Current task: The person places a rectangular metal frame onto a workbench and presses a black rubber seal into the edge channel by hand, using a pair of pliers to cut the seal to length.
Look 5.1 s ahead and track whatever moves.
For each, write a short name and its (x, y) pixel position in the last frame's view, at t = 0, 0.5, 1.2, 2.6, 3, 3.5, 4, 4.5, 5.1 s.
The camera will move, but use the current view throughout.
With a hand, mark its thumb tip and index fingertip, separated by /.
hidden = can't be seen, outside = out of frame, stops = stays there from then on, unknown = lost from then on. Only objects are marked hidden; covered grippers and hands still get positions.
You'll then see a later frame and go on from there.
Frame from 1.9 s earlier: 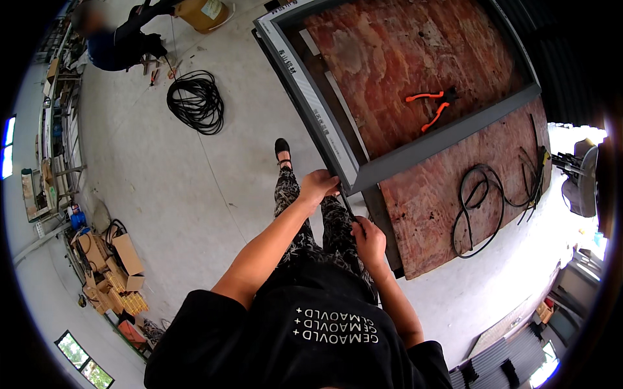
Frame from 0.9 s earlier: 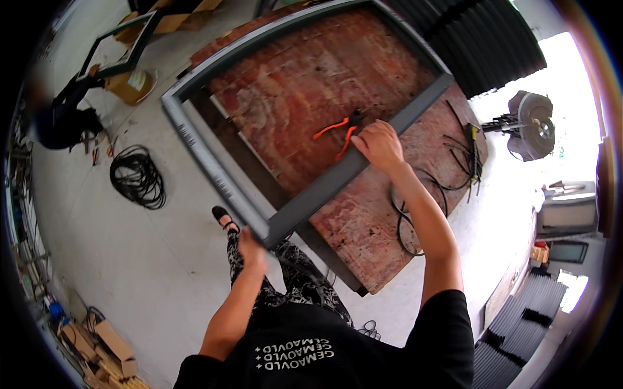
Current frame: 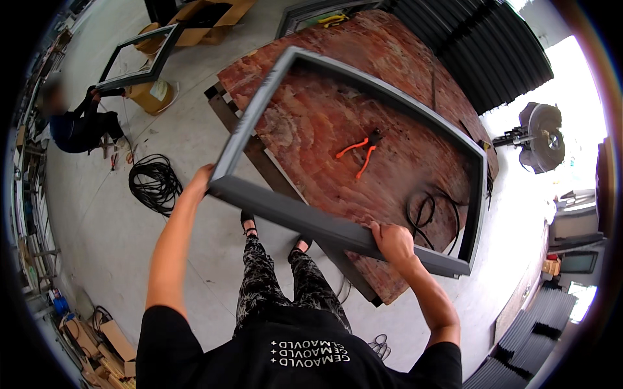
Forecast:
gray rectangular metal frame: (355, 160) (345, 153) stops
orange-handled pliers: (364, 150) (364, 150) (332, 153) (245, 221) (246, 222) (243, 221) (355, 152) (349, 160) (349, 160)
black rubber seal strip: (221, 245) (222, 197) (235, 198) (218, 194) (217, 194) (220, 193) (230, 196) (222, 212) (256, 211)
left hand: (216, 165)/(225, 169) (221, 191)/(226, 197) (233, 197)/(237, 205) (223, 194)/(222, 197) (223, 193)/(222, 195) (222, 192)/(221, 194) (230, 190)/(236, 196) (234, 190)/(238, 195) (232, 198)/(237, 198)
right hand: (373, 225)/(383, 237) (378, 190)/(384, 194) (337, 163)/(335, 151) (238, 224)/(239, 214) (238, 225)/(240, 214) (235, 222)/(237, 213) (341, 156)/(351, 145) (215, 224)/(224, 214) (255, 214)/(258, 215)

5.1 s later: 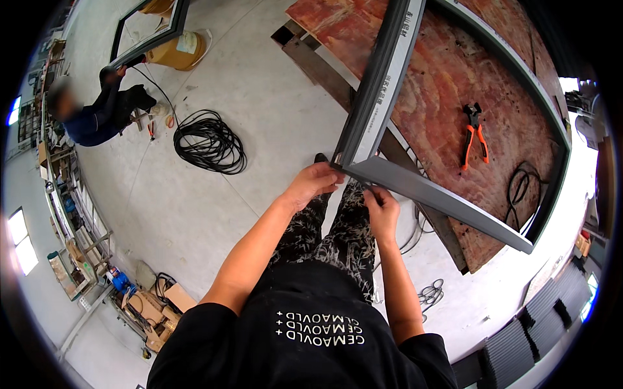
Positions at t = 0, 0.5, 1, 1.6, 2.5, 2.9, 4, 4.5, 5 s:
gray rectangular metal frame: (462, 117) (462, 117) (462, 117) (462, 117) (459, 118) (462, 124) stops
black rubber seal strip: (366, 187) (367, 186) (369, 186) (363, 184) (413, 205) hidden hidden hidden hidden
left hand: (333, 173)/(339, 171) (336, 168)/(339, 170) (337, 166)/(340, 169) (341, 167)/(342, 167) (364, 172)/(367, 171) (374, 177)/(372, 177) (398, 185)/(398, 189) (402, 186)/(401, 194) (407, 191)/(404, 192)
right hand: (366, 193)/(368, 191) (369, 190)/(370, 190) (369, 190)/(371, 186) (366, 193)/(367, 195) (414, 209)/(418, 202) (419, 209)/(411, 195) (481, 207)/(482, 197) (485, 207)/(484, 207) (485, 207)/(484, 208)

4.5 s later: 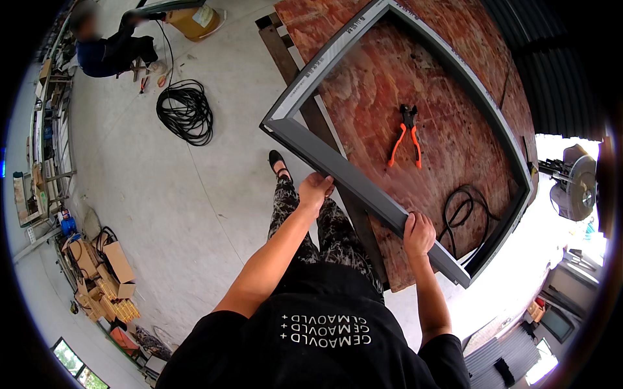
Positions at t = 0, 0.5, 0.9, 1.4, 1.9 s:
gray rectangular metal frame: (407, 136) (406, 136) (409, 132) (418, 131) (414, 126)
left hand: (330, 176)/(328, 183) (336, 183)/(333, 185) (334, 181)/(334, 185) (317, 166)/(324, 177) (275, 115)/(283, 121)
right hand: (412, 214)/(413, 217) (412, 215)/(413, 218) (411, 215)/(412, 218) (430, 235)/(431, 244) (370, 207)/(372, 220)

